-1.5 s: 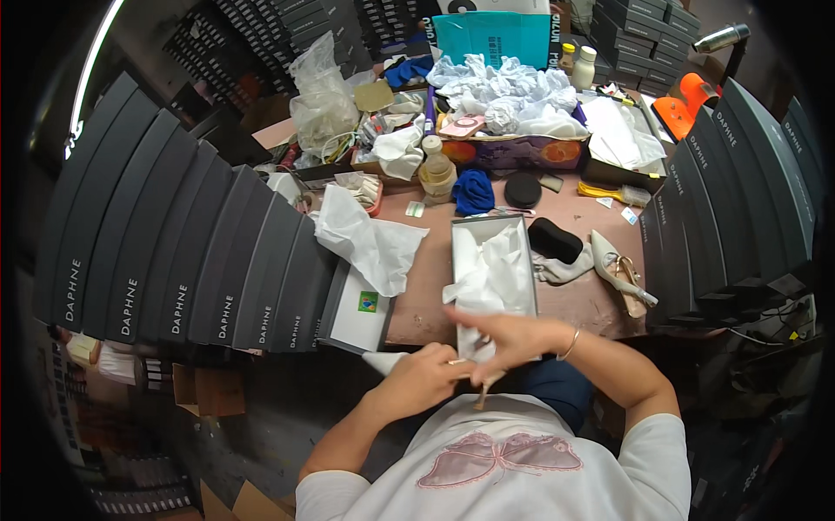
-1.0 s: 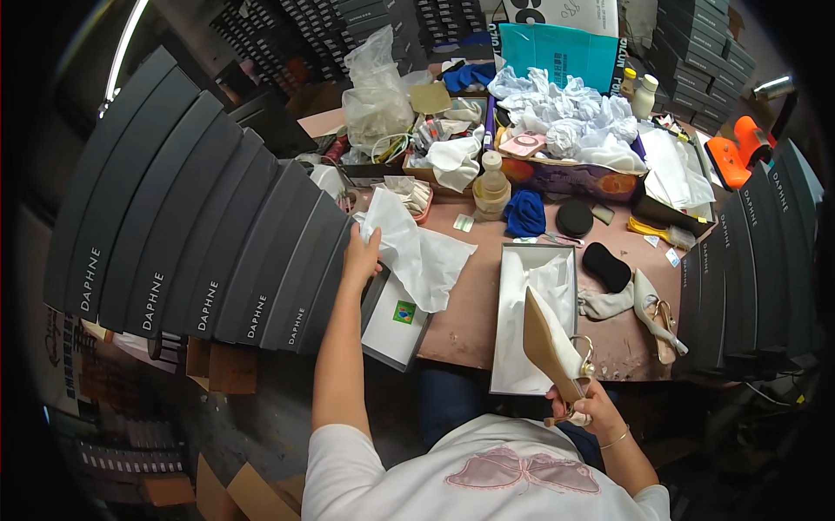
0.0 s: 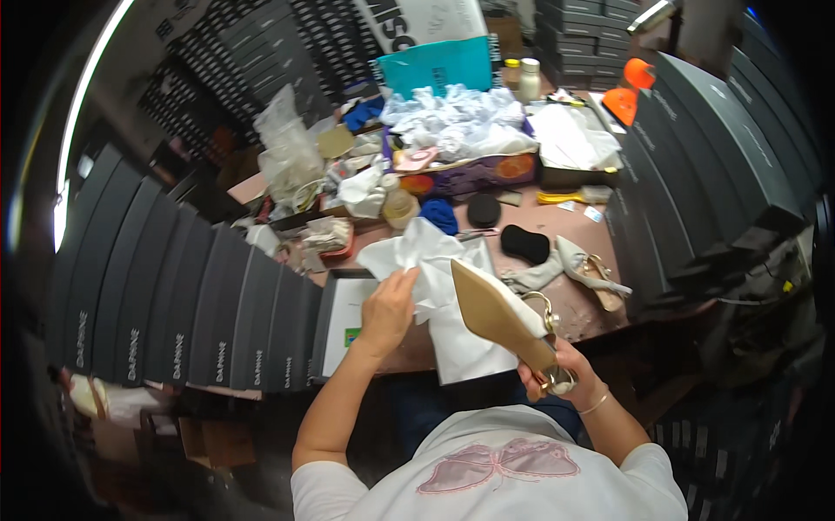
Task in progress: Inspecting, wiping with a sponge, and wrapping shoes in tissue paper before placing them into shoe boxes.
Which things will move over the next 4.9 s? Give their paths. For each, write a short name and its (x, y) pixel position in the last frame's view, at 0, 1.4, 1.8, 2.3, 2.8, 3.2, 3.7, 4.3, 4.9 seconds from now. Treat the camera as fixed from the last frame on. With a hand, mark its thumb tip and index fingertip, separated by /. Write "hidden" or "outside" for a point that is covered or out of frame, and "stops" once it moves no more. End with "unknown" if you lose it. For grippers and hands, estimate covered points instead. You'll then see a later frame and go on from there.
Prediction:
white slingback high-heeled shoe: (506, 319) (420, 328) hidden hidden hidden hidden hidden hidden hidden
white tissue shoe bag: (417, 257) (420, 333) (426, 333) (496, 324) (575, 306) (574, 320) (463, 362) (465, 336) (467, 351)
white tissue shoe bag: (457, 317) (457, 317) (457, 317) (457, 317) (446, 252) (451, 294) (450, 259) (445, 263) (459, 270)
left hand: (411, 299)/(417, 271) (470, 413)/(489, 397) (387, 373)/(381, 349) (485, 388)/(469, 348) (432, 248)/(434, 238) (458, 339)/(468, 326) (486, 299)/(489, 296) (454, 293)/(451, 292) (453, 313)/(438, 289)
right hand: (561, 352)/(518, 350) (424, 310)/(407, 304) (432, 306)/(417, 297) (525, 336)/(509, 312) (581, 324)/(580, 300) (587, 336)/(583, 311) (458, 363)/(467, 341) (476, 361)/(479, 342) (470, 290)/(467, 276)

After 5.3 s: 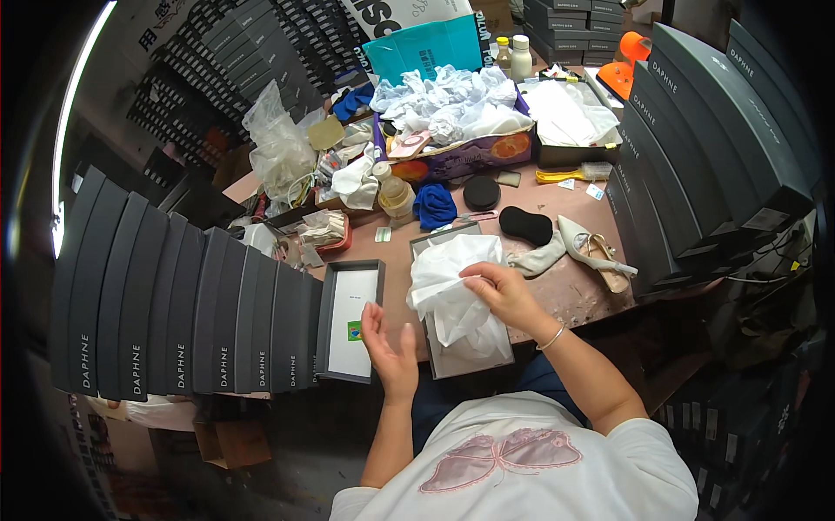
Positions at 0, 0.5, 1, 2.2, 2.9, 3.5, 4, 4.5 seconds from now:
white slingback high-heeled shoe: (594, 253) (593, 246) (496, 338) (456, 288) hidden hidden hidden hidden
white tissue shoe bag: (453, 280) (432, 289) (402, 281) (487, 295) (422, 327) (456, 292) (458, 294) (455, 303)
left hand: (411, 323)/(384, 303) (349, 282)/(349, 263) (409, 254)/(405, 242) (552, 402)/(552, 375) (384, 340)/(341, 284) (421, 321)/(416, 307) (461, 332)/(469, 311) (389, 341)/(364, 332)
right hand: (465, 284)/(460, 278) (597, 277)/(594, 234) (545, 377)/(515, 316) (469, 271)/(453, 258) (484, 382)/(474, 328) (473, 311)/(485, 275) (471, 272)/(464, 258) (468, 281)/(460, 263)

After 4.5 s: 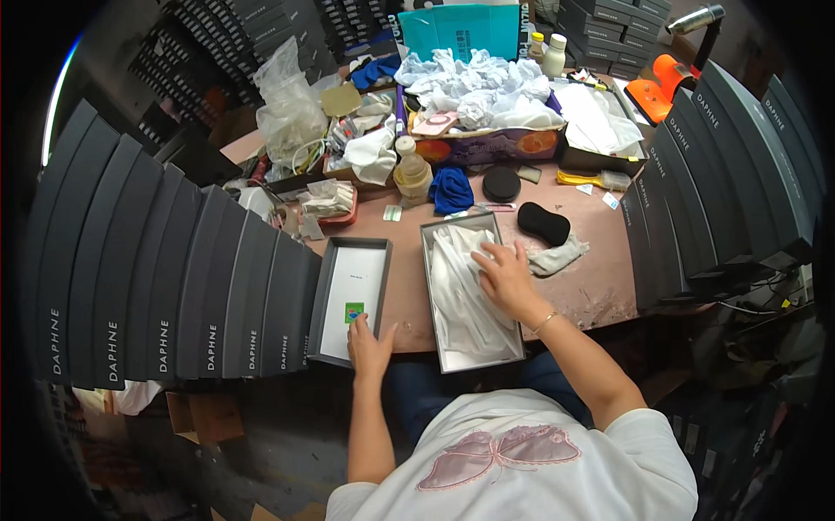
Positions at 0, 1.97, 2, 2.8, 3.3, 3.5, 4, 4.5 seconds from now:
gray shoe box base: hidden (55, 333) (55, 333) (400, 376) (466, 300) (487, 294) (484, 280) (484, 280)
gray DAPHNE shoe box lid: hidden hidden hidden (378, 253) (464, 291) (488, 285) (429, 279) (372, 309)
left hand: (389, 326)/(364, 314) (433, 347)/(427, 311) (438, 350)/(431, 314) (318, 303)/(361, 263) (428, 312)/(434, 304) (423, 309)/(450, 297) (392, 344)/(373, 292) (462, 294)/(462, 263)

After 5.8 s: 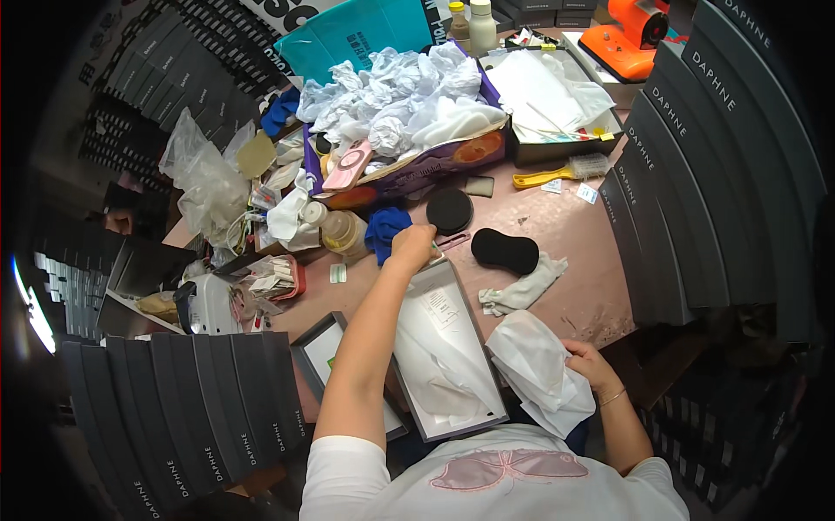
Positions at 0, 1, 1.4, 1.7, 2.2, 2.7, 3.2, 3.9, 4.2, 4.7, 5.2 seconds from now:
white tissue shoe bag: (539, 369) (435, 437) (449, 421) (429, 422) (393, 395) (420, 363) (413, 304) (423, 355) stops
white slingback high-heeled shoe: hidden hidden hidden hidden (428, 433) (455, 382) (522, 388) (479, 437) (451, 454) (441, 433) (413, 429)
crumpled white paper shoe stuffing: hidden hidden hidden hidden hidden hidden hidden (525, 437) (452, 443) (429, 447) (429, 342)
left hand: (437, 253)/(428, 240) (378, 460)/(414, 401) (398, 418)/(423, 380) (393, 409)/(423, 377) (359, 403)/(390, 374) (365, 380)/(373, 357) (266, 268)/(287, 241) (422, 365)/(447, 356) (434, 436)/(477, 422) (449, 461)/(447, 419) (418, 449)/(418, 411)
right hand: (564, 362)/(548, 347) (447, 375)/(439, 384) (449, 365)/(437, 371) (467, 415)/(463, 404) (462, 456)/(453, 436) (486, 424)/(474, 388) (553, 393)/(553, 366) (561, 430)/(548, 443) (489, 429)/(463, 426) (447, 450)/(433, 437) (437, 363)/(425, 345)

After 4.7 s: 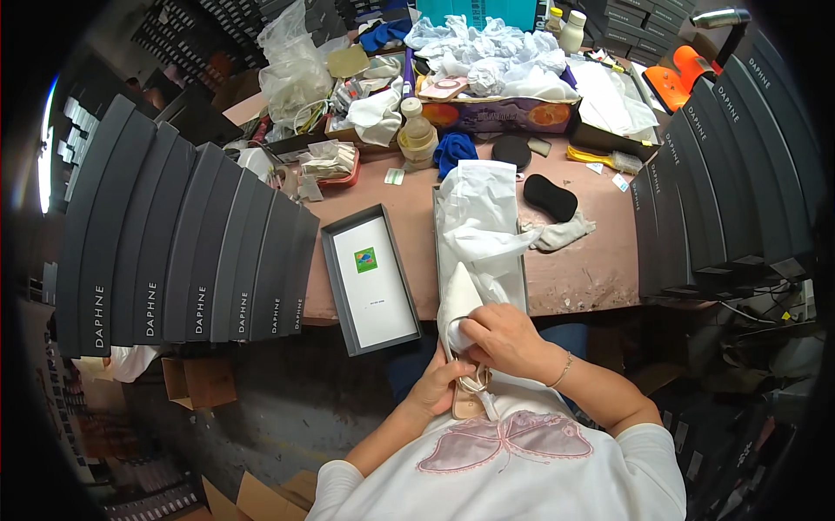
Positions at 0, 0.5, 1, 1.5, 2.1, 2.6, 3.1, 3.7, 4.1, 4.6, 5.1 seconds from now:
white slingback high-heeled shoe: (463, 336) (436, 326) (440, 344) (437, 351) (454, 347) (452, 357) (463, 362) (476, 358) (467, 359) (462, 348) (455, 349)
crumpled white paper shoe stuffing: (461, 335) (481, 239) (495, 240) stops
left hand: (467, 365)/(469, 327) (438, 346)/(442, 313) (382, 308)/(399, 288) (398, 299)/(401, 284) (428, 286)/(435, 270) (424, 300)/(425, 283) (445, 309)/(436, 288) (456, 303)/(455, 279) (447, 299)/(448, 286) (436, 295)/(438, 274) (426, 297)/(436, 284)
right hand: (470, 350)/(465, 328) (479, 264)/(474, 245) (422, 354)/(430, 337) (409, 371)/(425, 344) (443, 333)/(450, 323) (444, 337)/(447, 332) (456, 345)/(457, 332) (470, 348)/(465, 331) (459, 341)/(462, 339) (488, 368)/(474, 353) (431, 374)/(444, 337)

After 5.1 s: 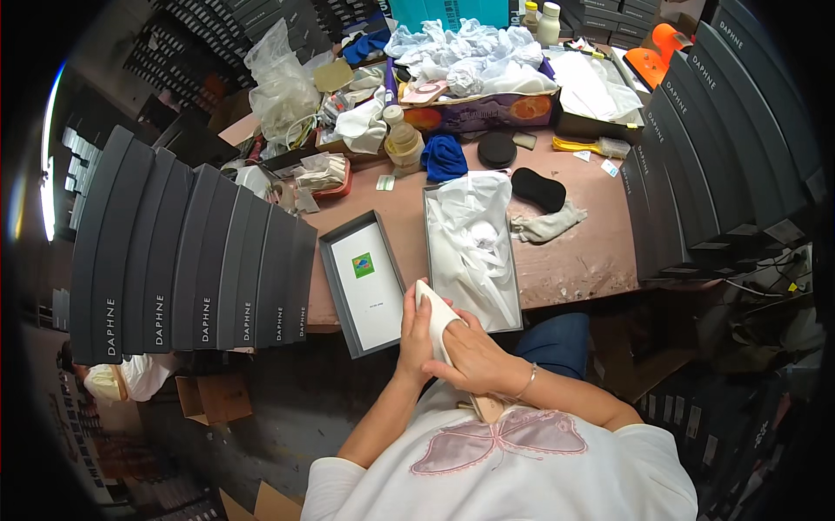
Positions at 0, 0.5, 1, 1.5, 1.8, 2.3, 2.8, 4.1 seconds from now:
white slingback high-heeled shoe: (449, 345) (447, 319) (447, 316) (446, 316) (453, 321) (417, 289) (414, 309) (426, 271)
crumpled white paper shoe stuffing: (483, 234) (483, 234) (482, 223) (442, 305) (448, 308) (399, 262) hidden hidden
left hand: (417, 296)/(428, 283) (408, 312)/(462, 306) (443, 318)/(464, 306) (449, 331)/(450, 302) (455, 331)/(461, 309) (405, 295)/(438, 273) (416, 306)/(449, 281) (417, 291)/(444, 292)
right hand: (426, 370)/(438, 334) (488, 260)/(482, 236) (485, 231)/(483, 222) (446, 316)/(438, 300) (452, 318)/(451, 299) (452, 291)/(446, 237) (447, 373)/(435, 360) (545, 211)/(545, 207)

